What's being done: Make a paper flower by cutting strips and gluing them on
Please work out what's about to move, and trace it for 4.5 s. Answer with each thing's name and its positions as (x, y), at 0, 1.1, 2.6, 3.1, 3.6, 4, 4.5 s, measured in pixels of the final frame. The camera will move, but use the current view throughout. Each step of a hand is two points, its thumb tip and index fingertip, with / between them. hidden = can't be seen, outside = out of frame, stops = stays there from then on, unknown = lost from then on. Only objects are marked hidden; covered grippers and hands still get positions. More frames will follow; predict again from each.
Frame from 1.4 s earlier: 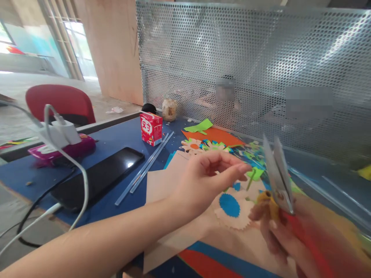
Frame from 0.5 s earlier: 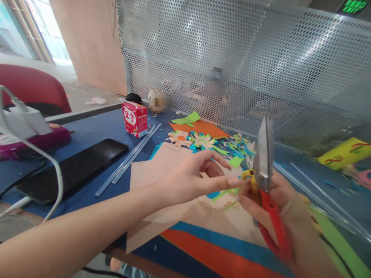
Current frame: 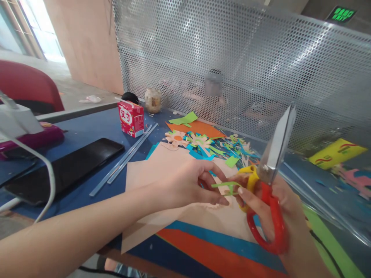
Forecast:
red and yellow scissors: (266, 176) (268, 173) (270, 180) (262, 181) (258, 184) (255, 186) (251, 185)
thin green paper strip: (226, 185) (230, 187) (234, 190) (218, 176) (221, 194) (222, 210) (225, 196)
left hand: (230, 203)/(227, 186) (231, 193)/(226, 189) (237, 203)/(236, 183) (231, 184)/(231, 172) (234, 211)/(231, 169) (234, 201)/(231, 166) (227, 190)/(227, 160)
right hand: (233, 189)/(243, 181) (236, 185)/(246, 180) (235, 193)/(246, 187) (232, 198)/(242, 187) unknown

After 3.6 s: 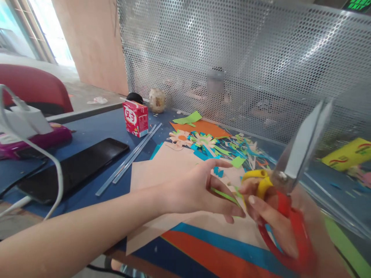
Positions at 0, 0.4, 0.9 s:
red and yellow scissors: (268, 187) (265, 189) (261, 188)
thin green paper strip: (228, 197) (229, 213) (232, 198)
left hand: (242, 215)/(238, 171) (242, 205)/(238, 168) (234, 193)/(234, 160)

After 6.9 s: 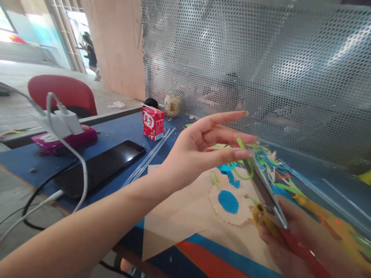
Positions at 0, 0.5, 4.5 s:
thin green paper strip: (246, 160) (246, 165) (252, 173)
left hand: (251, 154)/(248, 117) (252, 164)/(251, 123) (251, 177)/(257, 129)

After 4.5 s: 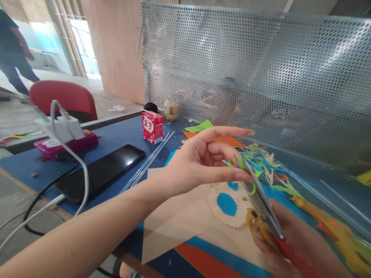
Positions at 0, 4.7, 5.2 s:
thin green paper strip: (246, 176) (257, 193) (253, 184)
left hand: (245, 179)/(250, 134) (241, 169)/(244, 130) (237, 166)/(240, 129)

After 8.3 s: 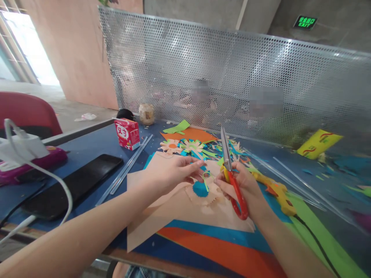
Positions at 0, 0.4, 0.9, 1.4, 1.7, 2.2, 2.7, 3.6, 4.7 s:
red and yellow scissors: (228, 168) (229, 169) (223, 170) (234, 169) (228, 176) (227, 184) stops
thin green paper strip: (206, 182) (208, 173) hidden hidden hidden hidden hidden hidden hidden
peach paper flower with blue center: (201, 189) (201, 189) (201, 189) (201, 189) (201, 189) (201, 189) (201, 189) (175, 220) (200, 177)
left hand: (205, 164)/(205, 169) (206, 174)/(206, 165) (205, 173)/(203, 166) (189, 154)/(189, 149) (181, 149)/(180, 145) (179, 151)/(182, 148) (180, 151)/(184, 149) (172, 143)/(170, 142) (188, 156)/(186, 152)
right hand: (213, 180)/(224, 173) (213, 178)/(226, 173) (211, 180)/(223, 174) (222, 173)/(235, 169) (230, 181)/(236, 175) (208, 180)/(204, 173) (201, 182)/(203, 173) (194, 210)/(186, 213) (215, 167)/(216, 163)

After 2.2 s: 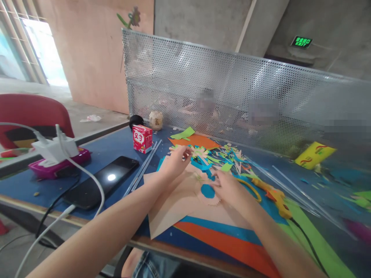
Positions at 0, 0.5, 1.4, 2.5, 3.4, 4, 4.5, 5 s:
peach paper flower with blue center: (208, 191) (208, 191) (199, 208) (208, 180) (205, 182) (218, 173) (214, 162) (218, 169)
left hand: (190, 156)/(192, 154) (190, 156)/(194, 155) (183, 148)/(181, 147) (197, 161)/(196, 158) (195, 167)/(199, 165) (211, 171)/(210, 165) (202, 163)/(205, 163) (209, 173)/(209, 172)
right hand: (215, 183)/(211, 176) (208, 184)/(210, 177) (212, 203)/(207, 203) (222, 172)/(222, 168) (218, 178)/(221, 167) (235, 166)/(242, 157) unknown

